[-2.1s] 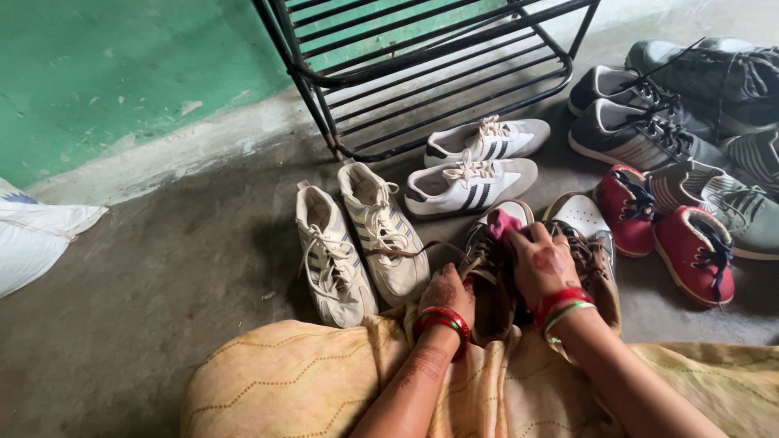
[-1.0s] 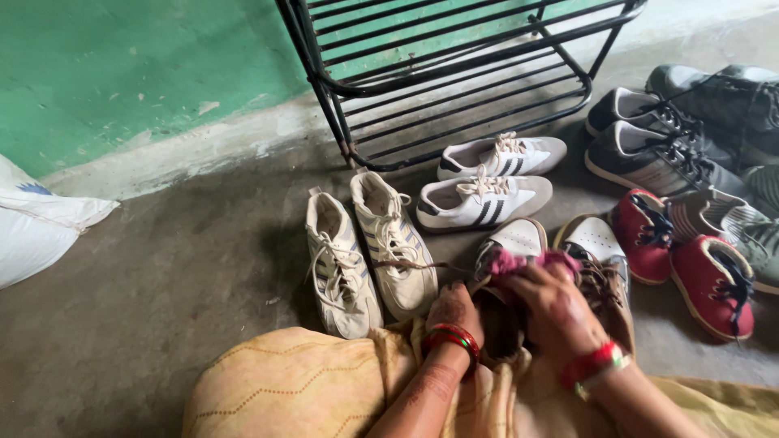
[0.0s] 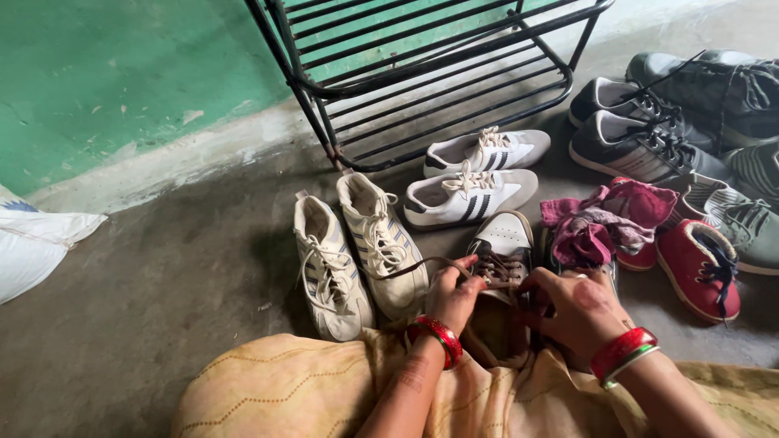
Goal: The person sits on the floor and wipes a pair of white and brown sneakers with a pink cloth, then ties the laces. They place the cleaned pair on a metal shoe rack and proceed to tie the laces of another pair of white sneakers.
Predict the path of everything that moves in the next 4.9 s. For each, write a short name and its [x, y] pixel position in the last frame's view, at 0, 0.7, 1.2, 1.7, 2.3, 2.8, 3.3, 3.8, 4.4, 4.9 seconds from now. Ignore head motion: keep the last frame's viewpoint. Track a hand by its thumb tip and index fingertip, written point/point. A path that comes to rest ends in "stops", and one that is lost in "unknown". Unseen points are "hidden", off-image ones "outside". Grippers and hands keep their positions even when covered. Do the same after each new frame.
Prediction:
left hand: [479, 276]/[472, 255] [508, 277]/[518, 262] [499, 273]/[502, 259] [495, 272]/[502, 241] [483, 251]/[481, 247] [447, 258]/[446, 254] [467, 271]/[477, 263] [444, 264]/[448, 265] [477, 260]/[483, 270] [473, 240]/[503, 248]
right hand: [526, 311]/[532, 286] [518, 242]/[510, 225] [517, 265]/[509, 252] [507, 284]/[506, 267] [513, 275]/[512, 255] [569, 260]/[566, 246] [522, 282]/[518, 267] [545, 290]/[537, 281] [536, 274]/[539, 264] [508, 272]/[509, 255]

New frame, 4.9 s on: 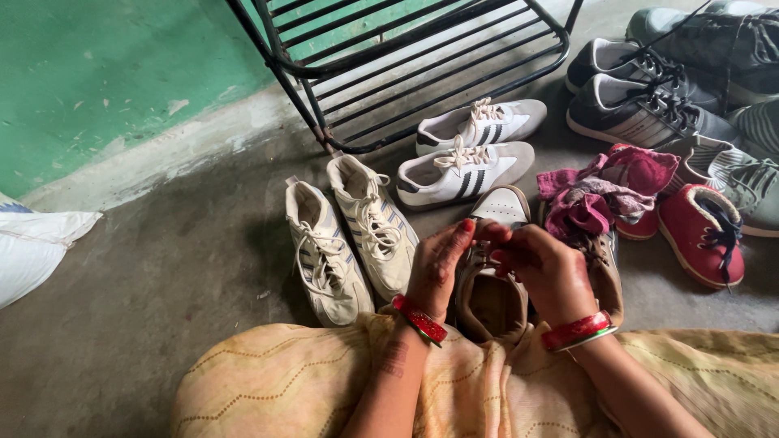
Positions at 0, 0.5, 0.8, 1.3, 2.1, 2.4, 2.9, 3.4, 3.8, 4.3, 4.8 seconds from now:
left hand: [464, 223]/[497, 229] [502, 255]/[496, 213] [499, 259]/[497, 235] [488, 245]/[482, 236] [500, 253]/[497, 253] [467, 227]/[487, 248] [460, 215]/[466, 234] [477, 245]/[463, 242] [474, 252]/[467, 250] [463, 248]/[455, 250] [464, 236]/[460, 251]
right hand: [505, 254]/[505, 236] [518, 233]/[509, 230] [522, 238]/[526, 223] [501, 262]/[501, 243] [508, 257]/[501, 241] [535, 232]/[525, 227] [566, 218]/[560, 217] [572, 219]/[567, 217] [587, 215]/[581, 210] [567, 231]/[562, 224] [572, 216]/[572, 197]

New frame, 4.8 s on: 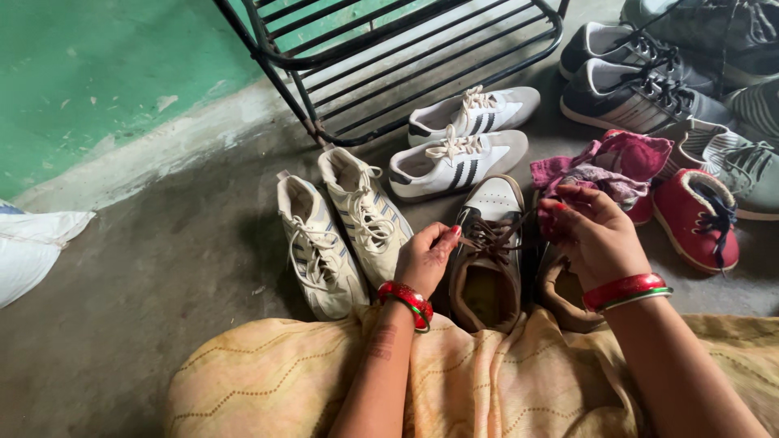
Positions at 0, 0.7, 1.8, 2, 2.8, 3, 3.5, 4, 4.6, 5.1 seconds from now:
left hand: [457, 230]/[454, 245] [484, 236]/[489, 229] [490, 244]/[492, 242] [481, 236]/[480, 233] [485, 244]/[490, 237] [488, 241]/[492, 238] [477, 244]/[493, 234] [485, 238]/[495, 245] [463, 238]/[468, 238] [448, 241]/[448, 245]
right hand: [564, 207]/[564, 188] [517, 228]/[518, 180] [505, 242]/[496, 215] [504, 238]/[491, 226] [513, 243]/[511, 209] [512, 249]/[510, 209] [491, 254]/[483, 233] [506, 240]/[503, 226] [530, 221]/[548, 207] [547, 233]/[550, 215]

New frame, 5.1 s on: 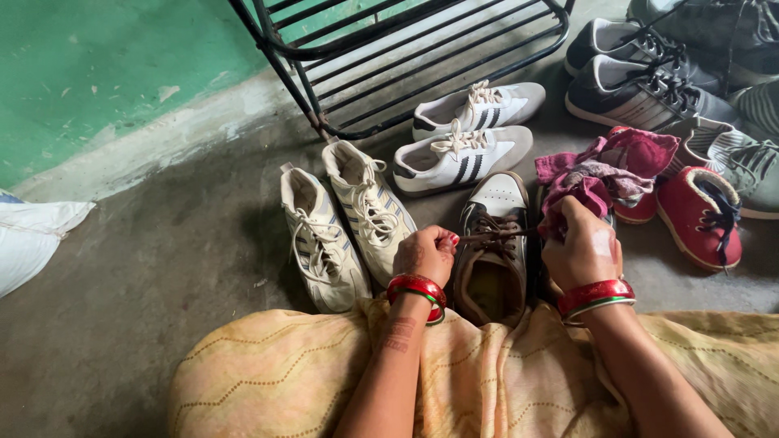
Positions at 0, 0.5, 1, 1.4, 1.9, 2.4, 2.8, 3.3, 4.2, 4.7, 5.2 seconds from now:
pink cloth: [604, 169] [604, 169] [604, 169] [604, 169] [604, 169] [604, 169] [604, 169] [628, 175] [696, 204] stops
white and brown sneaker (left foot): [493, 248] [494, 249] [494, 250] [492, 252] [495, 249] [497, 250] [494, 248] [489, 245] [490, 240] [480, 232] [454, 202]
white and brown sneaker (right foot): [550, 280] [550, 280] [550, 280] [550, 280] [550, 280] [550, 280] [550, 280] [550, 280] [561, 243] [566, 239] [575, 192]
left hand: [451, 237]/[451, 242] [452, 221]/[467, 229] [476, 244]/[462, 238] [478, 251]/[466, 247] [480, 271]/[468, 222] [479, 265]/[477, 236] [472, 266]/[469, 231] [462, 273]/[449, 279] [465, 320]/[474, 295] [476, 315]/[461, 272] [453, 296]/[436, 262]
right hand: [550, 231]/[553, 213] [519, 270]/[512, 256] [523, 253]/[527, 240] [508, 260]/[495, 236] [508, 265]/[527, 222] [519, 253]/[523, 236] [530, 252]/[528, 230] [630, 213]/[658, 188] [549, 305]/[569, 284] [572, 293]/[596, 270] [583, 288]/[597, 268]

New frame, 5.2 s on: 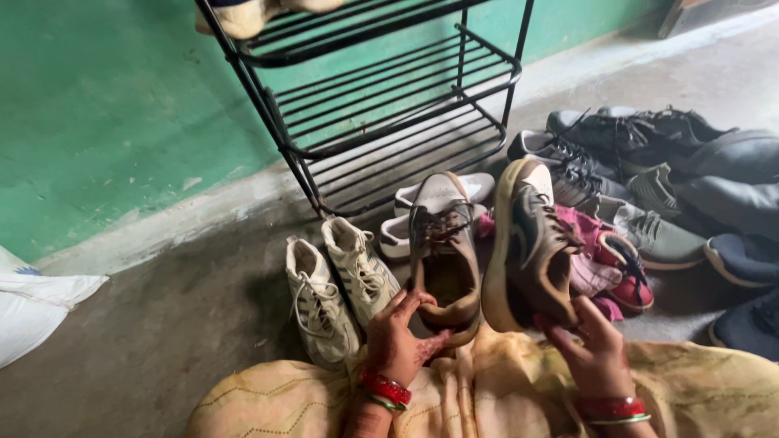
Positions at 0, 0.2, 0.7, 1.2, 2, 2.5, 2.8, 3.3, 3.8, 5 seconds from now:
white and brown sneaker (left foot): [443, 257] [453, 228] [482, 73] outside outside outside outside outside outside hidden
white and brown sneaker (right foot): [531, 249] [539, 230] [601, 39] outside outside outside outside outside outside hidden
off-white striped sneaker (right foot): [319, 304] [319, 304] [319, 304] [319, 304] [319, 304] [319, 304] [319, 304] [319, 304] [319, 304] [339, 274]
off-white striped sneaker (left foot): [362, 275] [362, 275] [362, 275] [362, 275] [362, 275] [362, 275] [362, 275] [362, 275] [362, 275] [384, 262]
left hand: [446, 335]/[431, 306] [456, 323]/[441, 291] [496, 215]/[477, 166] [428, 132]/[400, 83] outside [329, 11]/outside [339, 19]/outside [379, 93]/outside [403, 182]/[415, 105] [358, 270]/[353, 263]
right hand: [548, 328]/[557, 311] [562, 319]/[570, 299] [587, 205]/[612, 187] [522, 129]/[537, 87] outside outside outside [385, 75]/outside [415, 167]/[401, 106] [383, 297]/[405, 249]

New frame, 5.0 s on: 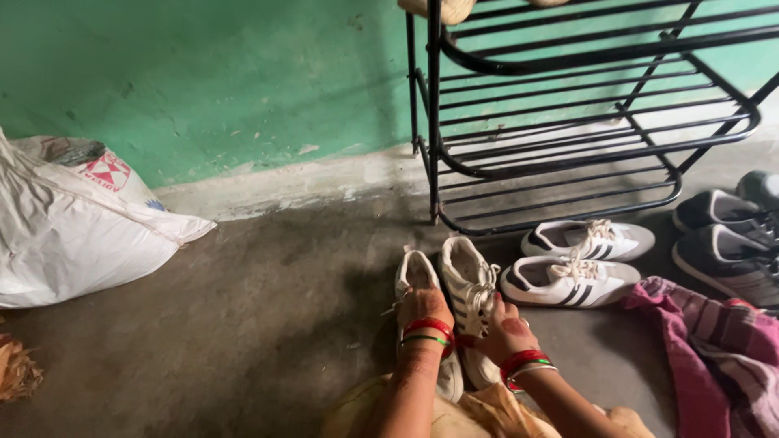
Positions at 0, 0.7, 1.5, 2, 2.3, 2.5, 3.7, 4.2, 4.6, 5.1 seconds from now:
off-white striped sneaker (right foot): [422, 310] [467, 316] [691, 376] outside outside [738, 418] [700, 399] [741, 428] stops
off-white striped sneaker (left foot): [476, 304] [522, 311] outside [656, 375] [663, 330] [652, 329] [582, 352] [612, 373] [609, 374] [601, 373]
left hand: [437, 299]/[431, 286] [466, 296]/[457, 284] [602, 341]/[627, 335] [572, 372]/[570, 358] [600, 358]/[594, 317] [591, 349]/[583, 328] [552, 385]/[524, 370] [590, 370]/[580, 350] [587, 358]/[581, 349] [581, 344]/[579, 341]
right hand: [461, 341]/[500, 290] [542, 367]/[557, 310] outside [724, 353]/[683, 315] [686, 386]/[750, 353] [664, 406]/[723, 382] [680, 394]/[681, 370] [678, 386]/[679, 369] [629, 383]/[630, 366] [681, 351]/[670, 347]

